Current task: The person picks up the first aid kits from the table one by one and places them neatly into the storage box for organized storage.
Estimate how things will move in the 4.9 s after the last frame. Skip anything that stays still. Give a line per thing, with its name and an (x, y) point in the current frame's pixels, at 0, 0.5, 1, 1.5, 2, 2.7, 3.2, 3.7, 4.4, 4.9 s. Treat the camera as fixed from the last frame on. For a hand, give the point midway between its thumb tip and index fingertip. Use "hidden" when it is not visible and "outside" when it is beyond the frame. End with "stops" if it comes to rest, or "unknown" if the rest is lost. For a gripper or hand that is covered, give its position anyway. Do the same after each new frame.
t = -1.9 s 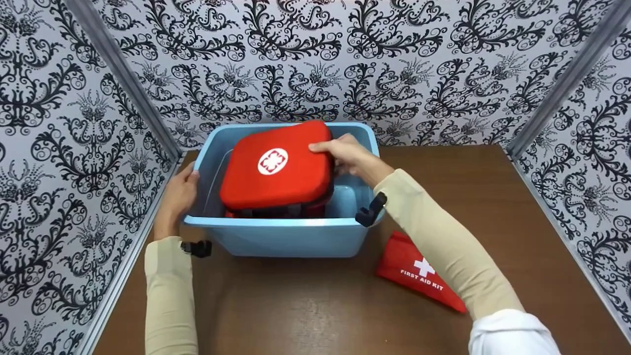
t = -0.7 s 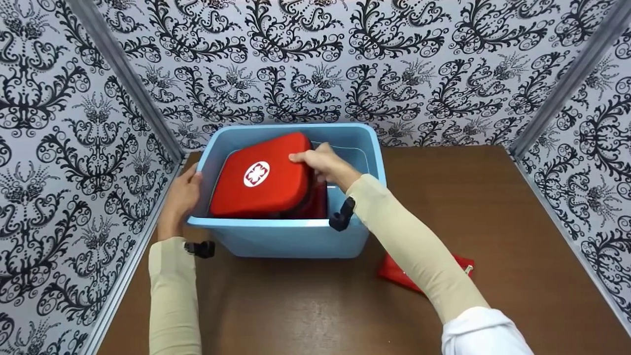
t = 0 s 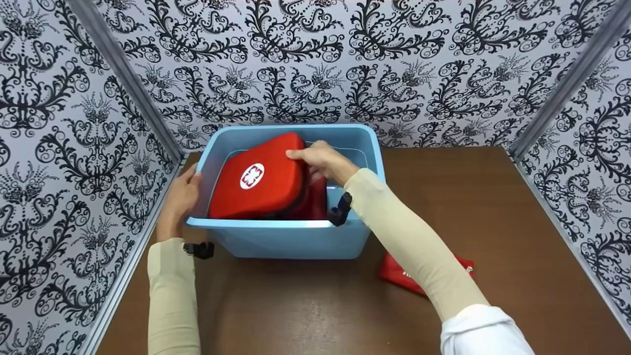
red hard first aid case with round white emblem: (254, 177) (257, 178) (260, 184) (264, 186) stops
right hand: (291, 162) (299, 164) (308, 171) (312, 179) (314, 181) (314, 170) (330, 162) (350, 168) (398, 186) (427, 227)

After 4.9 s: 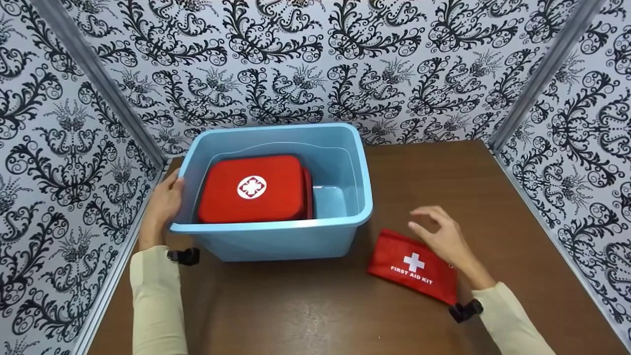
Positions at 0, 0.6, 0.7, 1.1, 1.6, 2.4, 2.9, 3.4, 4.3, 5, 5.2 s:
red zippered first aid pouch with white cross: (414, 265) (414, 265) (414, 265) (414, 265) (411, 266) (411, 248) (416, 236) (423, 218) (431, 191) (412, 180) (397, 180)
right hand: (412, 221) (437, 242) (440, 245) (448, 254) (447, 260) (442, 246) (448, 233) (457, 218) (468, 196) (449, 185) (436, 182)

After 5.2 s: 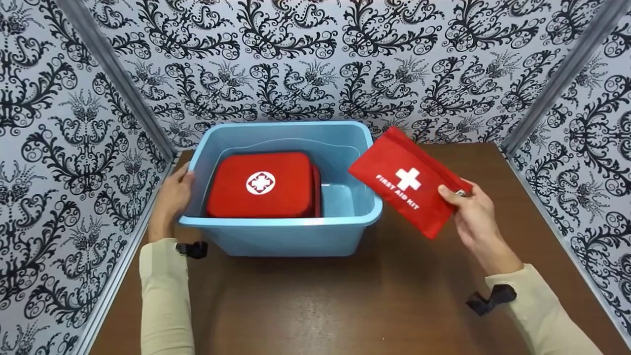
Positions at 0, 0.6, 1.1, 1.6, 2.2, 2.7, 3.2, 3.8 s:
red zippered first aid pouch with white cross: (409, 181) (371, 175) (344, 173) (308, 173) (278, 178) (258, 184) (256, 180) hidden
right hand: (447, 185) (413, 174) (383, 164) (344, 154) (310, 159) (292, 169) (292, 166) unknown

